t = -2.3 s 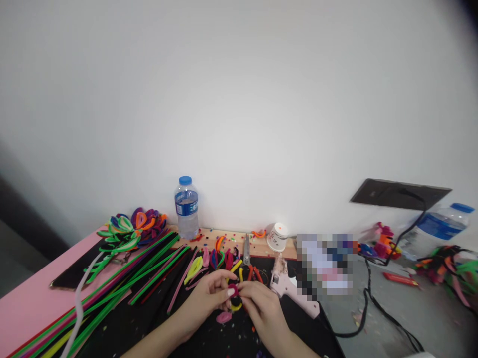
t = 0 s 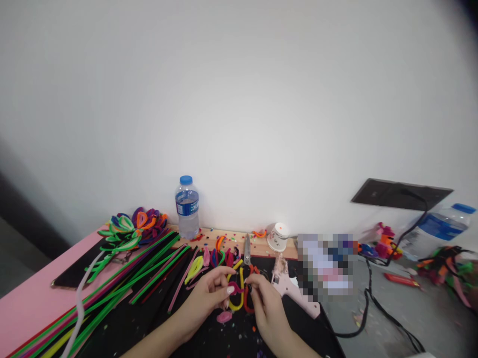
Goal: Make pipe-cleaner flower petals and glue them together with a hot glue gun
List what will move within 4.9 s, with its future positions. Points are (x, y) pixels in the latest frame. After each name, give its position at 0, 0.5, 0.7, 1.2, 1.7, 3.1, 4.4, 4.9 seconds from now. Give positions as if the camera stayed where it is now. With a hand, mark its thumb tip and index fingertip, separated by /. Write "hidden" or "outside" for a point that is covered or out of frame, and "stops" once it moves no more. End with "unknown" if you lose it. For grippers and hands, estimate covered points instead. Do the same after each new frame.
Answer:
magenta pipe-cleaner petal: (235, 288) (234, 288) (234, 289) (235, 295) (235, 295) (236, 296) (228, 283) (226, 278)
left hand: (235, 287)/(236, 275) (236, 288)/(236, 275) (236, 289)/(237, 277) (239, 294)/(240, 281) (239, 294)/(239, 281) (240, 295)/(239, 289) (234, 283)/(232, 280) (231, 277)/(230, 277)
right hand: (256, 290)/(246, 286) (259, 286)/(249, 278) (260, 287)/(251, 279) (260, 284)/(251, 278) (256, 287)/(249, 286) (251, 293)/(243, 300) (276, 273)/(271, 274) (290, 292)/(292, 276)

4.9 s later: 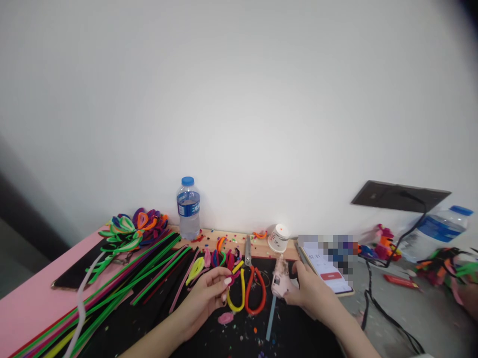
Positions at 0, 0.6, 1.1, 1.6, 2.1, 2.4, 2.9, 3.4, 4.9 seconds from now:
pale pink hot glue gun: (282, 282) (277, 281) (273, 279) (265, 285) (263, 284) (264, 286) (264, 288) (264, 284) (265, 284)
left hand: (233, 279)/(231, 278) (231, 278)/(230, 276) (226, 274)/(226, 269) stops

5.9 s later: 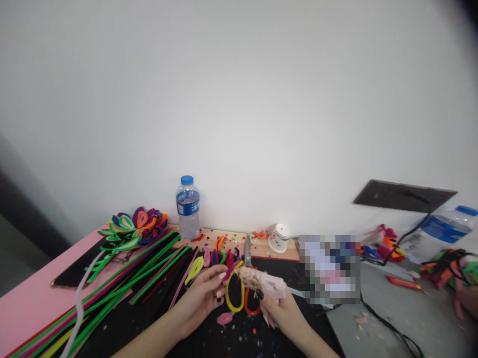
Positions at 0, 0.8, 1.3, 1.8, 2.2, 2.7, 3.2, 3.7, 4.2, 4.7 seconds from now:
magenta pipe-cleaner petal: (227, 274) (226, 275) (228, 280) (234, 294) (239, 305) (239, 305) (237, 301) (238, 301) (239, 306) (238, 306)
pale pink hot glue gun: (267, 284) (278, 273) (270, 273) (266, 275) stops
left hand: (226, 276)/(227, 271) (226, 277)/(227, 272) (229, 278)/(230, 276) (237, 289)/(237, 290) (241, 301)/(239, 301) (241, 301)/(239, 300) (240, 298)/(238, 295) (241, 298)/(237, 294) (241, 307)/(239, 294) (240, 308)/(240, 295)
right hand: (257, 293)/(268, 316) (270, 279)/(269, 280) (275, 281)/(273, 271) (275, 287)/(273, 270) (260, 306)/(254, 311) (259, 306)/(251, 314) (255, 309)/(246, 316) (254, 305)/(246, 315) (257, 305)/(251, 318) (254, 309)/(248, 322)

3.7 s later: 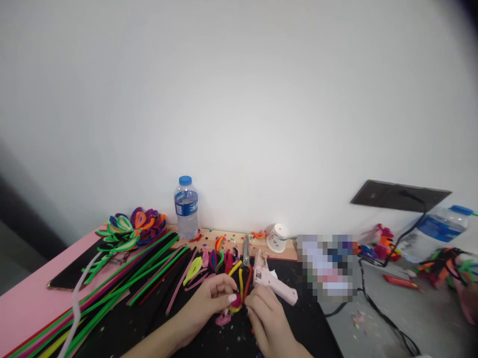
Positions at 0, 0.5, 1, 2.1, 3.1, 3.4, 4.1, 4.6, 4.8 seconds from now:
left hand: (239, 298)/(235, 294) (240, 307)/(238, 294) (239, 308)/(238, 295) (240, 306)/(239, 297) (240, 310)/(240, 298) (235, 308)/(241, 304) (241, 295)/(238, 297) (242, 300)/(237, 301) (241, 298)/(237, 302)
right hand: (252, 305)/(244, 314) (255, 304)/(249, 318) (252, 309)/(246, 322) (256, 305)/(252, 316) (256, 303)/(254, 315) (254, 306)/(252, 317) (256, 301)/(250, 310) (257, 301)/(252, 301) (257, 301)/(252, 304)

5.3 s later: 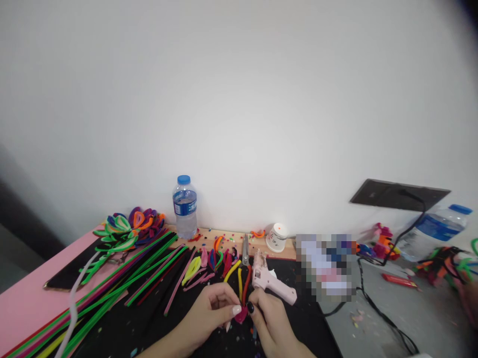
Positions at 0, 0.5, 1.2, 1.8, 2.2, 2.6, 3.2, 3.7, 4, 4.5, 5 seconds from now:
right hand: (254, 306)/(254, 319) (253, 308)/(256, 322) (254, 307)/(257, 321) (252, 306)/(256, 320) (252, 307)/(255, 319) (251, 307)/(253, 320) (249, 307)/(249, 311) (252, 304)/(251, 316) (254, 302)/(249, 316) (253, 304)/(246, 316) (252, 308)/(243, 316)

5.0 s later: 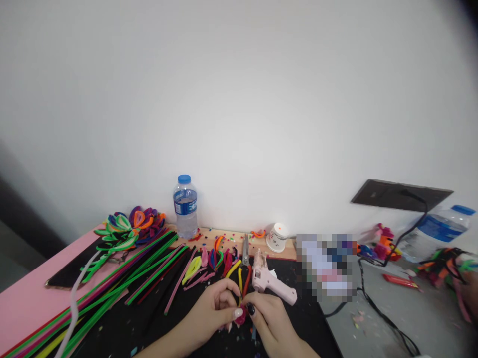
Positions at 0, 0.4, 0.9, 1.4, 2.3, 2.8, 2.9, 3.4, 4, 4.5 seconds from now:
magenta pipe-cleaner petal: (240, 315) (241, 315) (241, 311) (241, 311) (242, 304) stops
left hand: (246, 313)/(239, 300) (245, 313)/(239, 300) (244, 308)/(237, 297) (245, 308)/(238, 297) (244, 303)/(238, 297) (242, 298)/(234, 295) (242, 298)/(234, 295) (242, 300)/(233, 299) (242, 300)/(231, 302) (241, 301)/(230, 305)
right hand: (252, 308)/(243, 315) (251, 310)/(241, 318) (244, 331)/(240, 314) (246, 322)/(240, 314) (247, 314)/(241, 307) stops

